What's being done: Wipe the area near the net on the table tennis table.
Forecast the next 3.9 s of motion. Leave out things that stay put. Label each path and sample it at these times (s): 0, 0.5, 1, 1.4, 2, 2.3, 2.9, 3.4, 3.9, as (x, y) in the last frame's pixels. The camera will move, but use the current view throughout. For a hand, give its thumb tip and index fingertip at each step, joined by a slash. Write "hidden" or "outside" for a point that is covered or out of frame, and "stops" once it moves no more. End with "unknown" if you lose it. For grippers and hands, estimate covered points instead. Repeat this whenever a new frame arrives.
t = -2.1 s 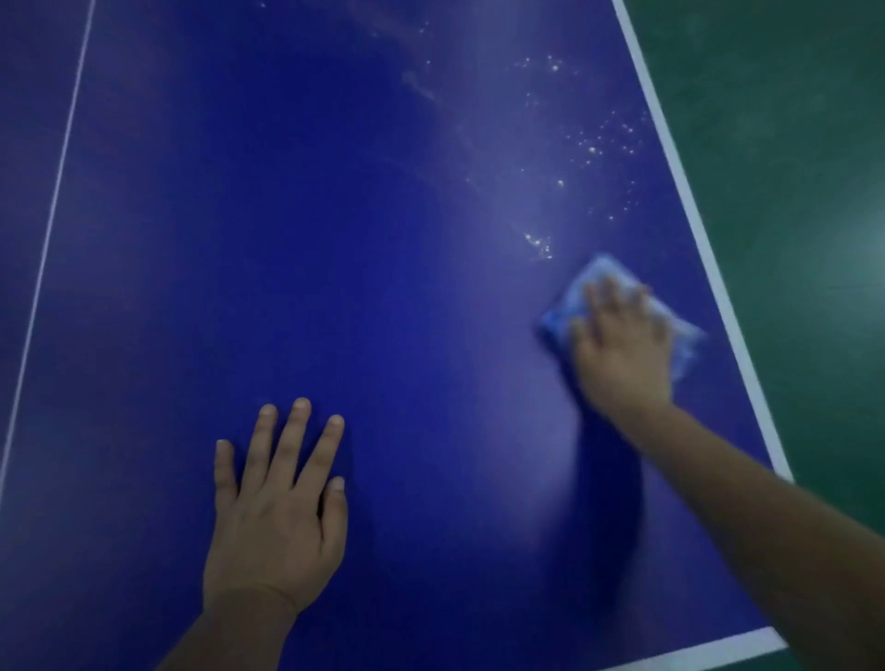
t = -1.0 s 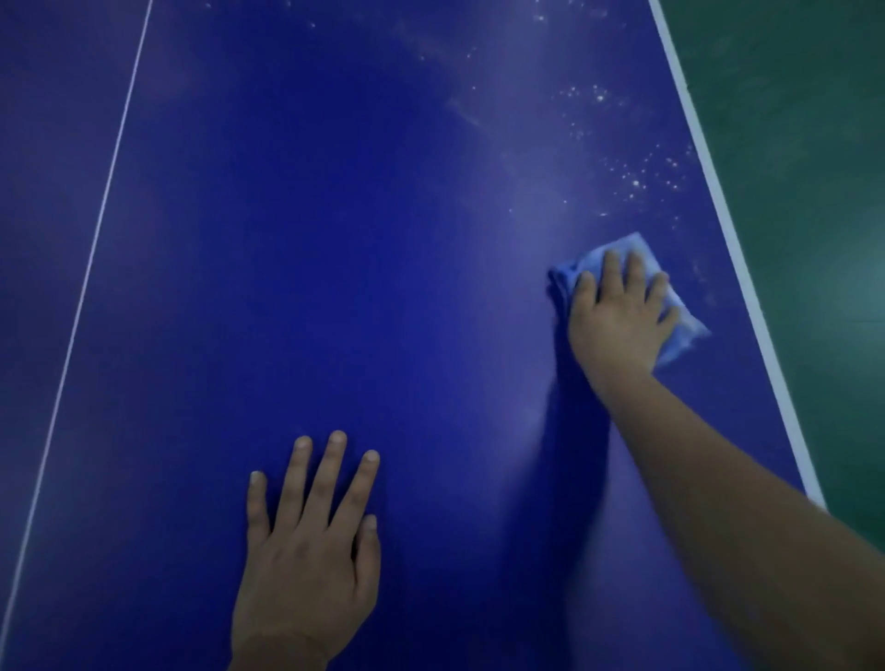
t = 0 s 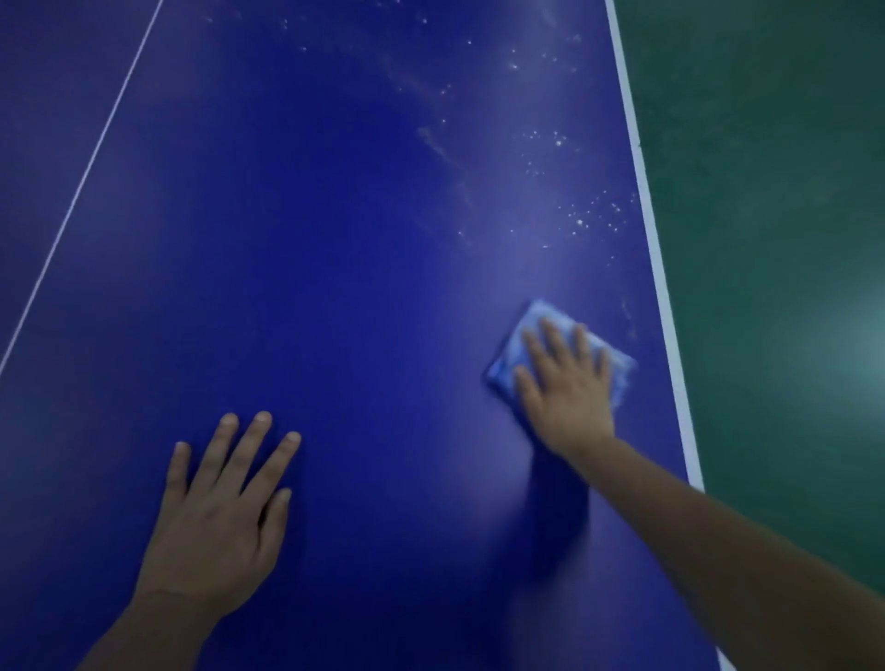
folded light blue cloth: (559, 365) (627, 322) (619, 302) (616, 367) (611, 298) (611, 293) (579, 295) (619, 272) (620, 235)
left hand: (281, 484)/(281, 439) (484, 484)/(411, 444) (514, 460)/(445, 447) (515, 459)/(448, 442) (515, 456)/(448, 439) (515, 455)/(448, 439) (541, 408)/(476, 434) (571, 353)/(515, 366) (569, 353)/(513, 365)
right hand: (520, 372)/(528, 335) (599, 331)/(588, 294) (593, 317)/(577, 283) (596, 398)/(567, 363) (588, 322)/(566, 287) (583, 309)/(567, 275) (575, 326)/(537, 305) (616, 300)/(582, 275) (613, 262)/(578, 240)

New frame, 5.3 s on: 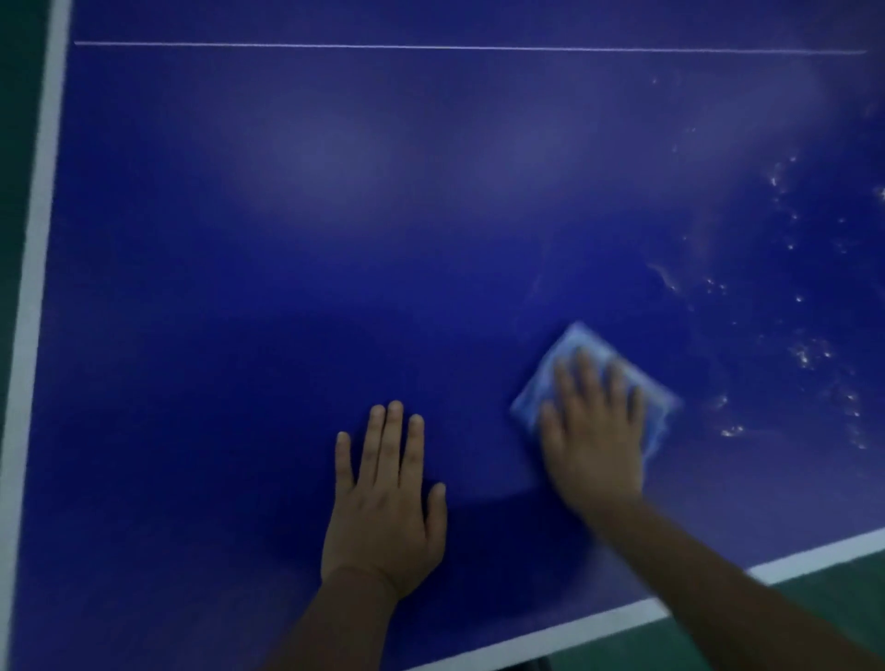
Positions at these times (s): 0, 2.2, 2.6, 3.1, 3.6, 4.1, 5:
folded light blue cloth: (595, 404) (563, 131) (550, 160) (550, 149) (523, 119) (590, 80) (556, 112)
left hand: (431, 484)/(407, 422) (337, 375)/(295, 340) (347, 369)/(296, 340) (432, 248)/(389, 217) (428, 176)/(391, 149) (431, 172)/(399, 144) (432, 178)/(399, 155)
right hand: (549, 404)/(564, 361) (532, 104)/(561, 86) (509, 162)/(522, 134) (513, 149)/(518, 121) (489, 106)/(494, 78) (564, 57)/(579, 39) (524, 99)/(533, 74)

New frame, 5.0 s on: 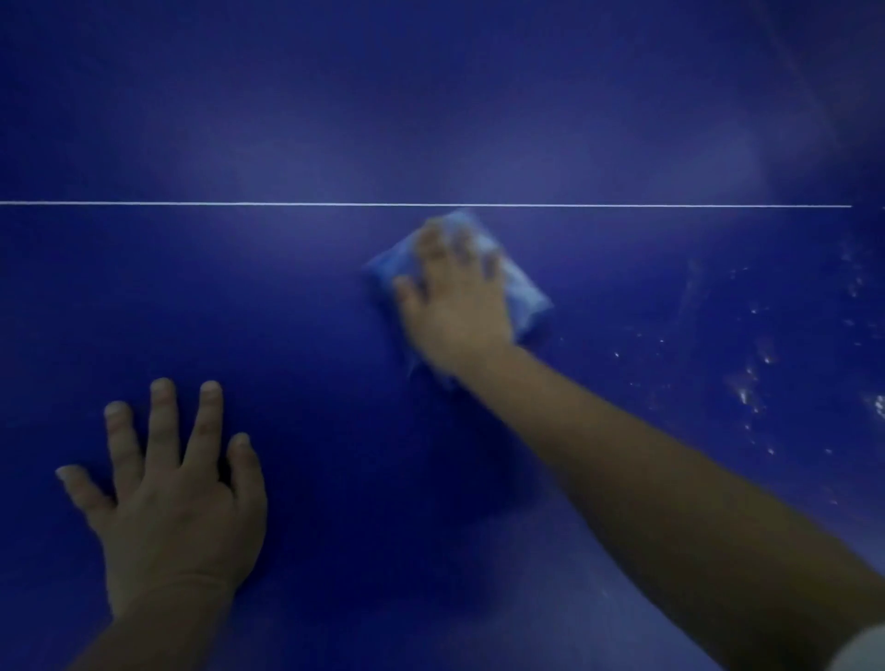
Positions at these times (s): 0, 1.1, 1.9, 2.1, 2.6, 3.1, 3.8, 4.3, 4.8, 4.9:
folded light blue cloth: (458, 292) (456, 470) (552, 427) (523, 266) (555, 360) (563, 450) (503, 639) outside (417, 559) (498, 560)
left hand: (239, 431)/(199, 380) (236, 434)/(197, 382) (237, 434)/(193, 381) (236, 436)/(196, 383) (240, 435)/(200, 382) (237, 434)/(199, 382) outside/(276, 595) outside outside outside
right hand: (409, 281)/(431, 236) (418, 516)/(384, 451) (506, 462)/(479, 402) (473, 246)/(492, 207) (506, 378)/(492, 321) (507, 448)/(511, 389) (430, 617)/(476, 540) outside/(465, 602) (345, 558)/(382, 482) (435, 542)/(474, 480)

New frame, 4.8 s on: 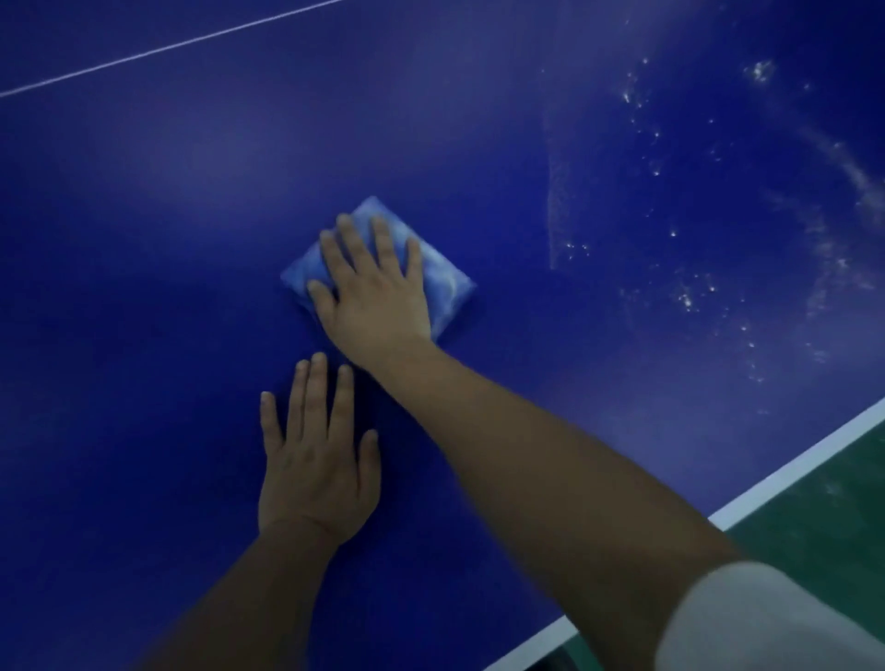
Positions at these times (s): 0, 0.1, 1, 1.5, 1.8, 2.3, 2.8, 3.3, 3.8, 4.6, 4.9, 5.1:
folded light blue cloth: (378, 281) (441, 268) (642, 429) (689, 457) (656, 486) (724, 444) (703, 359) (653, 414) (693, 424) outside (645, 417) (707, 389)
left hand: (365, 428)/(332, 369) (368, 431)/(345, 372) (380, 433)/(370, 377) (393, 435)/(371, 374) (480, 455)/(405, 353) (533, 432)/(423, 337) (532, 430)/(424, 337) (533, 429)/(429, 337) (533, 433)/(426, 339) (536, 434)/(427, 338) (533, 431)/(423, 338) (534, 427)/(420, 338)
right hand: (318, 283)/(330, 233) (384, 261)/(405, 218) (604, 389)/(643, 363) (646, 411)/(686, 385) (597, 473)/(617, 423) (668, 420)/(689, 381) (660, 337)/(677, 303) (603, 429)/(600, 377) (650, 426)/(641, 397) outside (615, 406)/(618, 380) (667, 373)/(673, 348)

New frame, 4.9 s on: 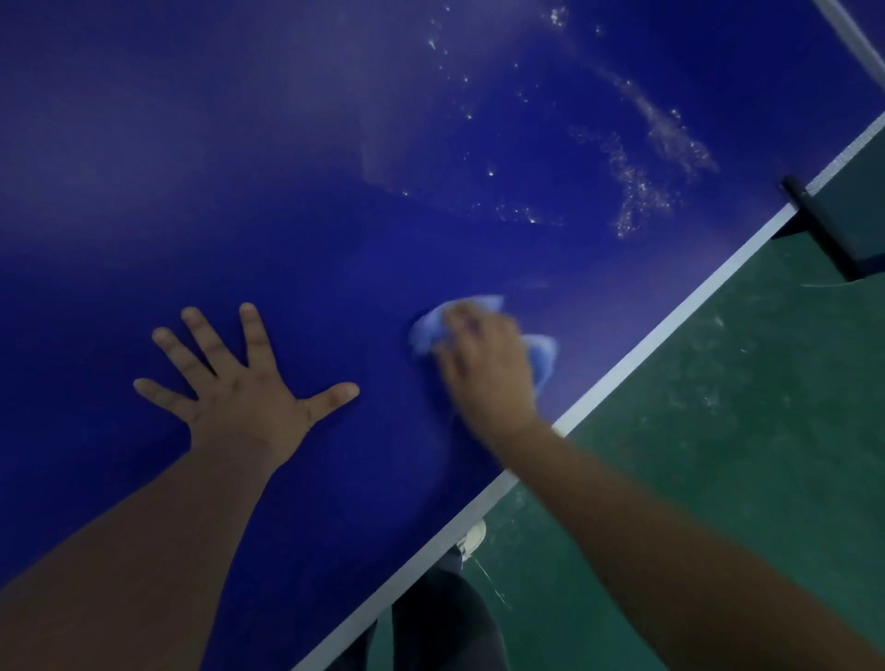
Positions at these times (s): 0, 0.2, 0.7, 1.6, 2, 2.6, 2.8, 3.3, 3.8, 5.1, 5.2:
folded light blue cloth: (483, 349) (535, 314) (501, 265) (361, 300) (451, 101) (480, 106) (430, 230) (372, 210) (439, 3) (310, 0) (222, 40)
left hand: (360, 376)/(240, 304) (358, 371)/(235, 303) (353, 366)/(226, 300) (346, 358)/(164, 351) (348, 358)/(164, 351) (312, 340)/(171, 352) (287, 343)/(179, 357) (275, 269)/(198, 258) (269, 147)/(192, 125) (262, 168)/(201, 154) (261, 168)/(199, 156)
right hand: (454, 343)/(456, 319) (497, 304)/(505, 282) (467, 283)/(458, 246) (322, 333)/(298, 300) (407, 94)/(411, 64) (434, 86)/(449, 59) (397, 261)/(373, 225) (341, 242)/(312, 213) outside (267, 16)/outside (185, 70)/(157, 42)

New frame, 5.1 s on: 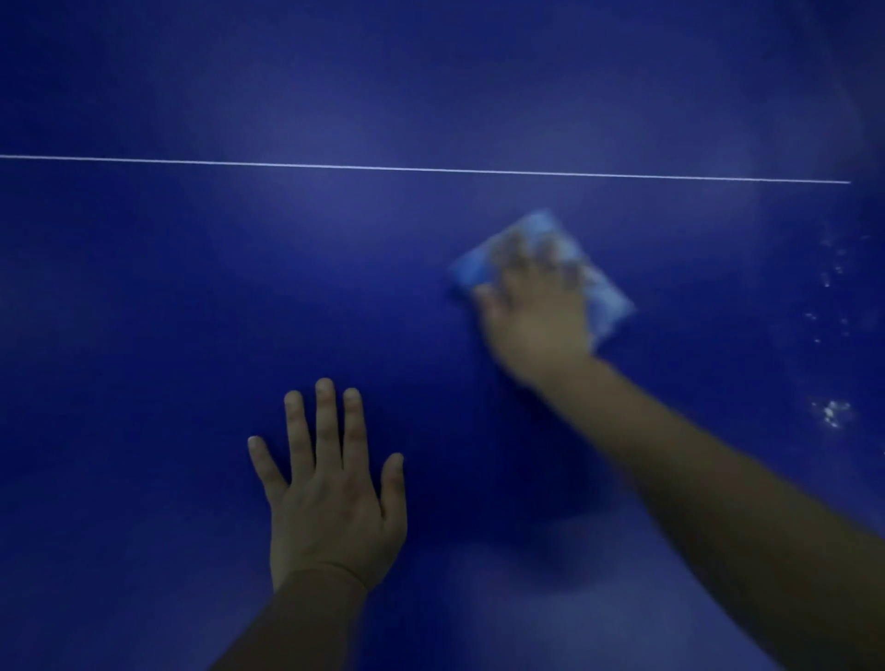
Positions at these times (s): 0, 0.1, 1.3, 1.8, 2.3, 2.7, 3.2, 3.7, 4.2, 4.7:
folded light blue cloth: (541, 288) (431, 295) (539, 189) (565, 366) (595, 555) (547, 451) (539, 324) (646, 531) outside outside
left hand: (387, 452)/(341, 398) (386, 451)/(338, 399) (390, 451)/(342, 395) (389, 454)/(337, 397) (390, 454)/(338, 394) (395, 452)/(344, 391) outside/(263, 595) outside outside outside
right hand: (487, 291)/(500, 252) (377, 319)/(372, 272) (487, 192)/(487, 150) (544, 410)/(508, 376) (575, 621)/(523, 591) (499, 472)/(488, 412) (491, 323)/(486, 272) (578, 529)/(576, 461) outside outside

